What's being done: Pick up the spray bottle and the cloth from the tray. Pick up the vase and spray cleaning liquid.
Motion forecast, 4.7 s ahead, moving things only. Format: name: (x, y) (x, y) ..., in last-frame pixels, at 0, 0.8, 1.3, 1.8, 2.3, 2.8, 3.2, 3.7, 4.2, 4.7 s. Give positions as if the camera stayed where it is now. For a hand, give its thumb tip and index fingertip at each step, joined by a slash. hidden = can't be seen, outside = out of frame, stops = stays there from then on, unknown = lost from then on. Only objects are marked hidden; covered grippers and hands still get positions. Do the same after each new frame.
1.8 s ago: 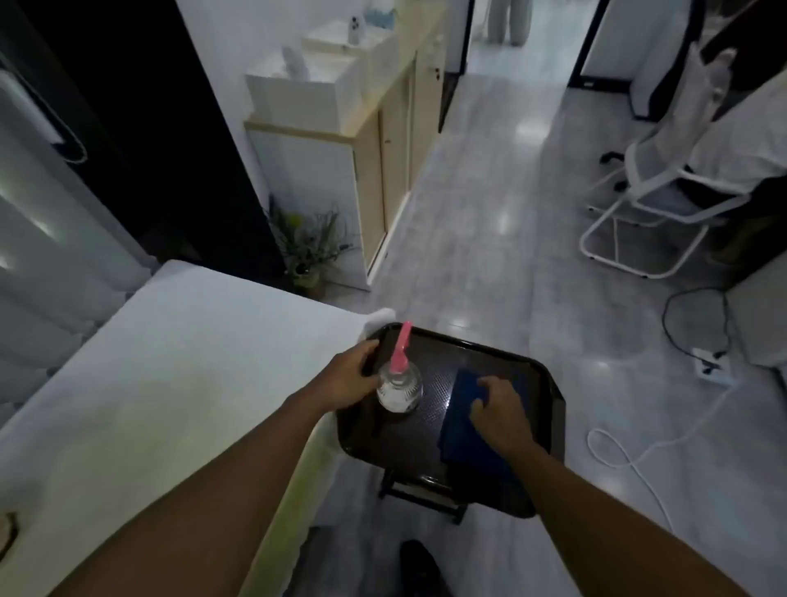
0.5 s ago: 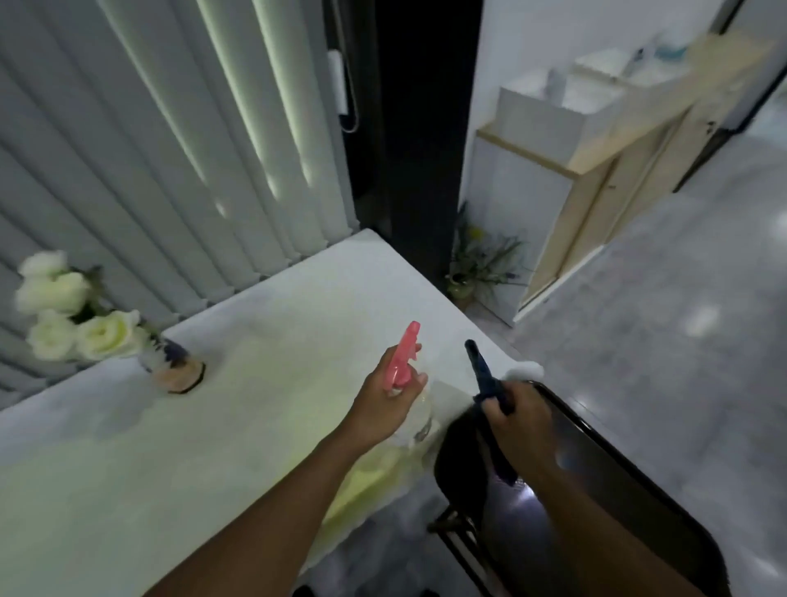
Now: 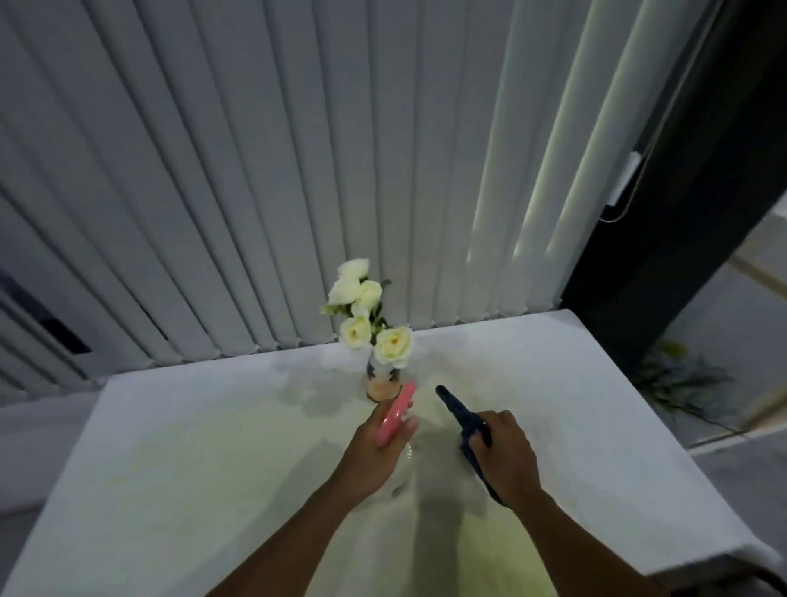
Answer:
clear spray bottle with pink trigger: (393, 448) (314, 450) (310, 442) (308, 388) (287, 389) (269, 392) (257, 368) (264, 365) (325, 392) (328, 407)
dark blue cloth: (471, 437) (423, 456) stops
blue and white vase with white roses: (380, 361) (376, 356) (379, 348) (390, 264) (387, 236) (379, 236) (381, 229) (382, 229) (355, 242) (365, 247)
left hand: (418, 420)/(415, 387) (334, 412)/(339, 399) (335, 401)/(339, 395) (331, 325)/(337, 327) (310, 306)/(320, 333) (295, 304)/(304, 336) (293, 281)/(301, 317) (307, 282)/(315, 306) (344, 300)/(352, 332) (347, 319)/(352, 352)
right hand: (477, 429)/(473, 424) (365, 359)/(380, 349) (370, 337)/(389, 324) (374, 254)/(385, 237) (369, 230)/(380, 205) (359, 230)/(370, 206) (372, 231)/(361, 214) (361, 228)/(366, 201) (324, 226)/(354, 223) (334, 225)/(367, 226)

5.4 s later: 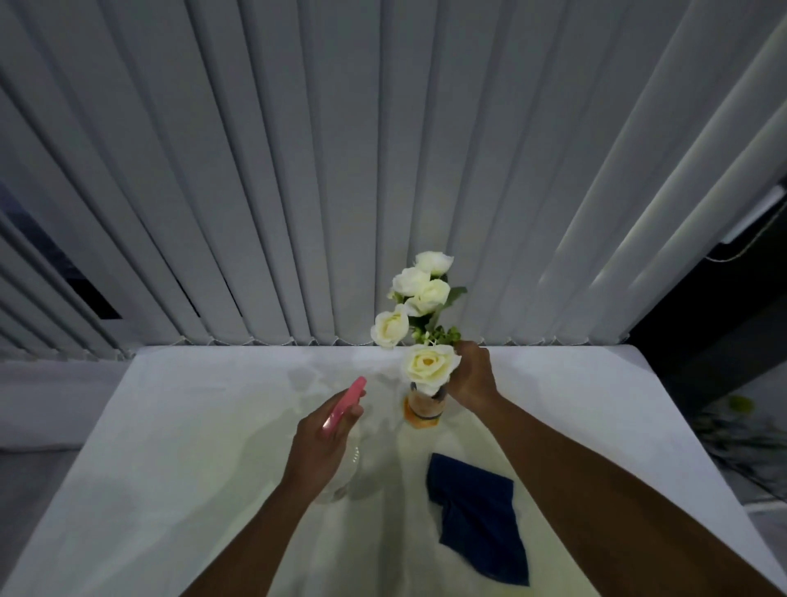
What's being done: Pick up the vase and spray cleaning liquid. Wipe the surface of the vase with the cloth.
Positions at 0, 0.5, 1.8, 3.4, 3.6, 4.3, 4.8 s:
dark blue cloth: (478, 515) (478, 515) (479, 499) (509, 293) (530, 298) (535, 322) (535, 287)
blue and white vase with white roses: (425, 369) (419, 378) (421, 378) (469, 192) (479, 184) (486, 164) (480, 155)
left hand: (361, 400)/(365, 382) (353, 426)/(347, 403) (452, 396)/(424, 382) (501, 148)/(483, 164) (508, 152)/(497, 159) (508, 121)/(501, 121) (519, 101)/(498, 132)
right hand: (439, 372)/(441, 374) (435, 378)/(438, 384) (456, 539)/(461, 488) (493, 290)/(504, 242) (507, 279)/(507, 239) (498, 290)/(486, 303) (527, 230)/(498, 232)

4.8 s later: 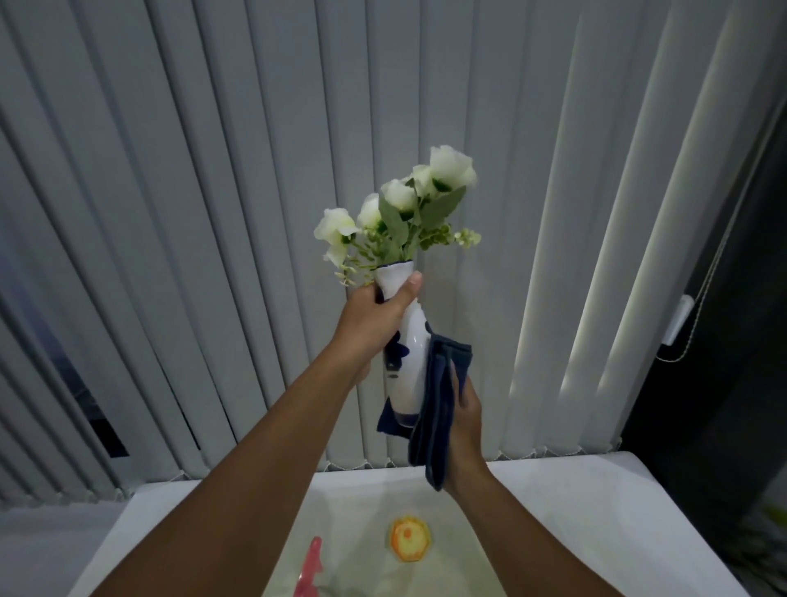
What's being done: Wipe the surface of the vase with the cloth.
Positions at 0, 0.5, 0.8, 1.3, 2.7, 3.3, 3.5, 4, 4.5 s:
dark blue cloth: (433, 406) (416, 375) (412, 417) (435, 405) (407, 441) (430, 397) (439, 422) (413, 420) (412, 383)
blue and white vase with white roses: (402, 308) (414, 310) (407, 320) (408, 321) (405, 328) (400, 308) (399, 303) (396, 318) (404, 312)
left hand: (419, 274)/(415, 290) (435, 294)/(419, 298) (425, 287)/(408, 302) (424, 298)/(416, 297) (416, 300)/(413, 308) (399, 279)/(404, 283) (396, 275)/(402, 279) (407, 282)/(397, 293) (414, 302)/(413, 301)
right hand: (442, 359)/(427, 360) (408, 350)/(416, 318) (397, 414)/(440, 363) (448, 363)/(422, 384) (411, 398)/(410, 374) (439, 333)/(401, 357) (440, 352)/(402, 373) (419, 382)/(420, 372) (421, 337)/(402, 346)

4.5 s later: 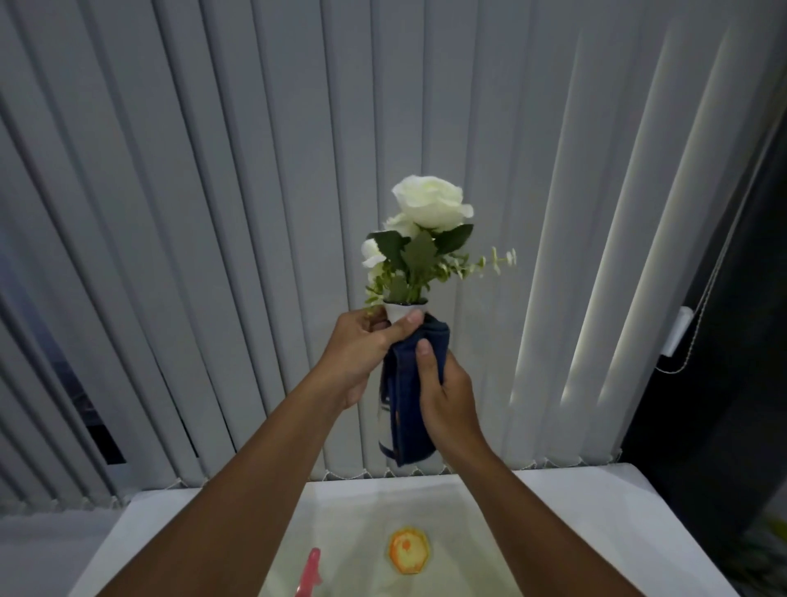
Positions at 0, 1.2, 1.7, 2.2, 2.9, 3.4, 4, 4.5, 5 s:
dark blue cloth: (413, 394) (419, 422) (424, 384) (423, 438) (450, 389) (435, 468) (447, 476) (472, 515) outside
blue and white vase with white roses: (406, 322) (409, 328) (406, 316) (413, 334) (414, 351) (405, 353) (422, 384) (420, 440) (411, 498)
left hand: (416, 313)/(415, 312) (421, 307)/(412, 323) (410, 307)/(418, 313) (421, 314)/(414, 313) (423, 331)/(423, 327) (408, 339)/(408, 338) (431, 373)/(424, 368) (433, 431)/(417, 424) (423, 499)/(407, 483)
right hand: (423, 348)/(404, 356) (407, 407)/(445, 372) (438, 333)/(410, 354) (447, 391)/(411, 405) (445, 370)/(438, 386) (453, 421)/(437, 423) (466, 447)/(454, 453) (486, 503)/(479, 509) outside/(512, 589)

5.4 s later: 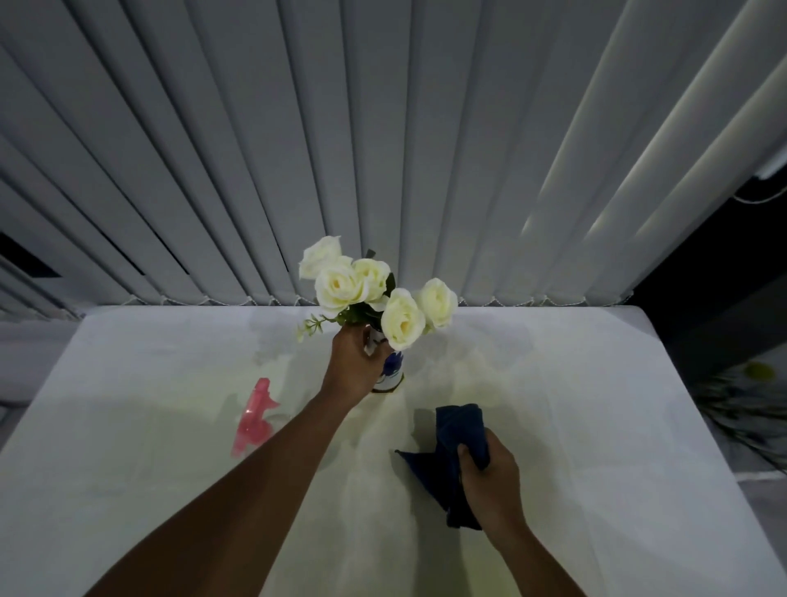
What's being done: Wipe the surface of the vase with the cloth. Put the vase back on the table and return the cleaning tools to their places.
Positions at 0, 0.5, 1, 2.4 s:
clear spray bottle with pink trigger: (262, 430) (262, 430) (233, 459) outside
dark blue cloth: (450, 463) (419, 455) (395, 458) outside
left hand: (394, 345)/(380, 333) (307, 351)/(334, 356) (279, 453)/(288, 417) outside
right hand: (468, 446)/(456, 433) (438, 438)/(433, 416) (416, 439)/(410, 420) outside

